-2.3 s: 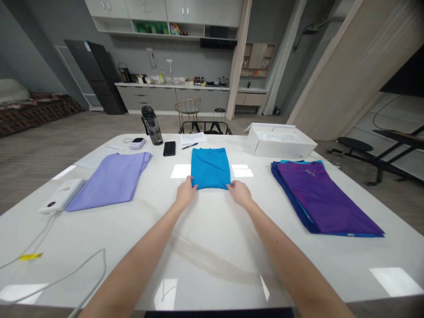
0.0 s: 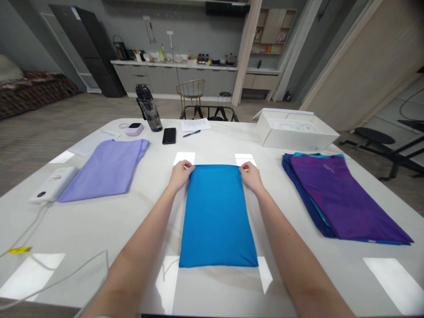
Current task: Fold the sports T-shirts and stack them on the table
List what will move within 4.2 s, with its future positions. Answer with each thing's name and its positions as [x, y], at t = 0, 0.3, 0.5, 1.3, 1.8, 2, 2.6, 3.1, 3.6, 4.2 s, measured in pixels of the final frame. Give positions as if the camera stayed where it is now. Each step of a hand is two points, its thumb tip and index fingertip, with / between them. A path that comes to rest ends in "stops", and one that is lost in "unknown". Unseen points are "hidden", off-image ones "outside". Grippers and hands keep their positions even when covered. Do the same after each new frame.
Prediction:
bright blue sports T-shirt: [217, 212] [218, 214] [218, 215] [218, 215] [218, 215] [218, 215] [218, 215] [218, 215] [217, 215] [246, 226]
left hand: [194, 167]/[192, 168] [199, 165]/[201, 161] [217, 180]/[218, 173] [215, 186]/[216, 176] [218, 227]/[219, 207] [215, 240]/[217, 218] [196, 265]/[205, 258] [200, 243]/[200, 233] [203, 188]/[193, 179] [231, 177]/[229, 175]
right hand: [240, 168]/[240, 169] [240, 166]/[240, 163] [224, 172]/[220, 167] [219, 179]/[220, 169] [221, 225]/[222, 205] [223, 236]/[223, 214] [243, 268]/[239, 262] [249, 258]/[247, 252] [229, 189]/[238, 188] [274, 190]/[268, 190]

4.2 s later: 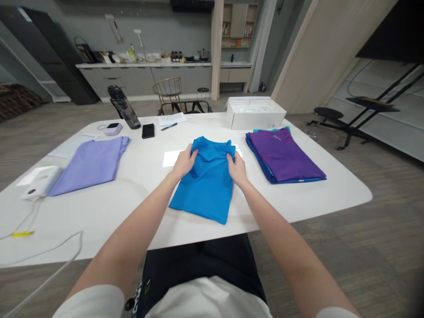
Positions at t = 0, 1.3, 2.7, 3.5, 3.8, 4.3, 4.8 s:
bright blue sports T-shirt: [207, 179] [283, 149] [284, 153] stops
lavender printed sports T-shirt: [93, 163] [93, 163] [93, 163] [98, 163] [90, 156] [132, 166] [189, 175]
left hand: [197, 150]/[197, 150] [262, 127]/[256, 124] [129, 162]/[131, 158] [91, 158]/[95, 159] [108, 162]/[111, 164] [128, 159]/[117, 157] [195, 153]/[194, 146]
right hand: [229, 154]/[228, 157] [294, 126]/[296, 125] [145, 168]/[143, 167] [145, 170]/[144, 171] [125, 168]/[121, 158] [156, 182]/[162, 184] [188, 218]/[194, 216]

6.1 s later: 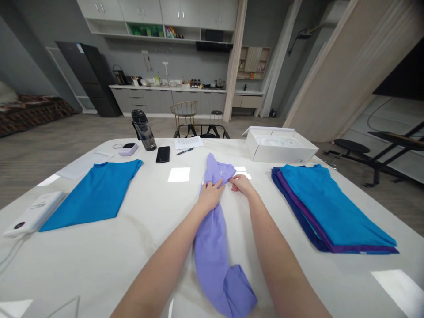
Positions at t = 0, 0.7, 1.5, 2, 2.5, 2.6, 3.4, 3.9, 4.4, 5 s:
lavender printed sports T-shirt: [213, 228] [207, 217] [200, 219] [206, 215] [220, 212] [220, 212] [220, 213] [221, 211] [223, 208] [219, 203]
left hand: [217, 193]/[225, 185] [182, 163]/[180, 155] [187, 180]/[185, 172] [185, 178]/[182, 172] [182, 183]/[180, 172] [183, 184]/[182, 172] [181, 180]/[170, 171] [187, 174]/[181, 169] unknown
right hand: [228, 180]/[231, 181] [215, 183]/[217, 179] [194, 187]/[195, 180] [241, 173]/[241, 177] [250, 181]/[248, 177] [236, 179]/[234, 175] [224, 172]/[227, 167] [223, 170]/[227, 164] [225, 166]/[228, 161] [221, 202]/[222, 191]

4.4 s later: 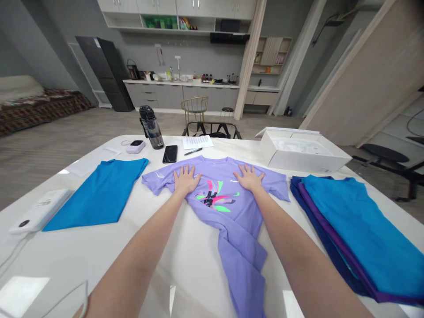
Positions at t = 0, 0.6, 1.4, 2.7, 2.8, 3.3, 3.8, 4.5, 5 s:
lavender printed sports T-shirt: [231, 217] [228, 215] [226, 220] [212, 260] [212, 260] [215, 259] [207, 262] [216, 255] [216, 255]
right hand: [235, 172]/[239, 165] [231, 215]/[232, 201] [249, 227]/[245, 224] outside outside outside outside [247, 245]/[247, 231] [247, 219]/[251, 206]

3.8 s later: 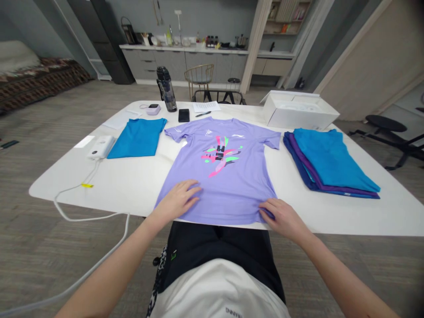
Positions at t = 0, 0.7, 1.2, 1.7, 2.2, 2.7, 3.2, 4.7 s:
left hand: [195, 199]/[200, 190] [212, 163]/[212, 154] [214, 159]/[211, 150] unknown
right hand: [261, 211]/[259, 209] [246, 166]/[246, 161] [247, 155]/[250, 150] [249, 132]/[253, 132] [252, 131]/[258, 129] [251, 130]/[258, 128] [242, 123]/[247, 122] [230, 131]/[233, 127]

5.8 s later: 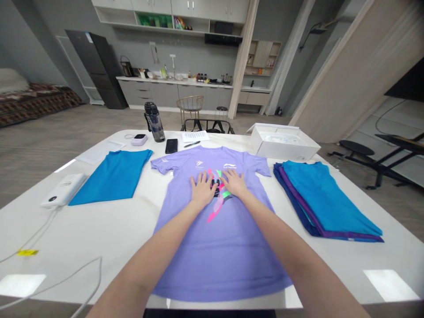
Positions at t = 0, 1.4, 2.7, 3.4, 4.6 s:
left hand: [217, 185]/[213, 176] [223, 263]/[224, 237] [221, 175]/[217, 167] [237, 153]/[238, 152] unknown
right hand: [221, 178]/[222, 172] [252, 259]/[253, 233] [236, 175]/[238, 168] [263, 160]/[260, 161] [229, 144]/[225, 148]

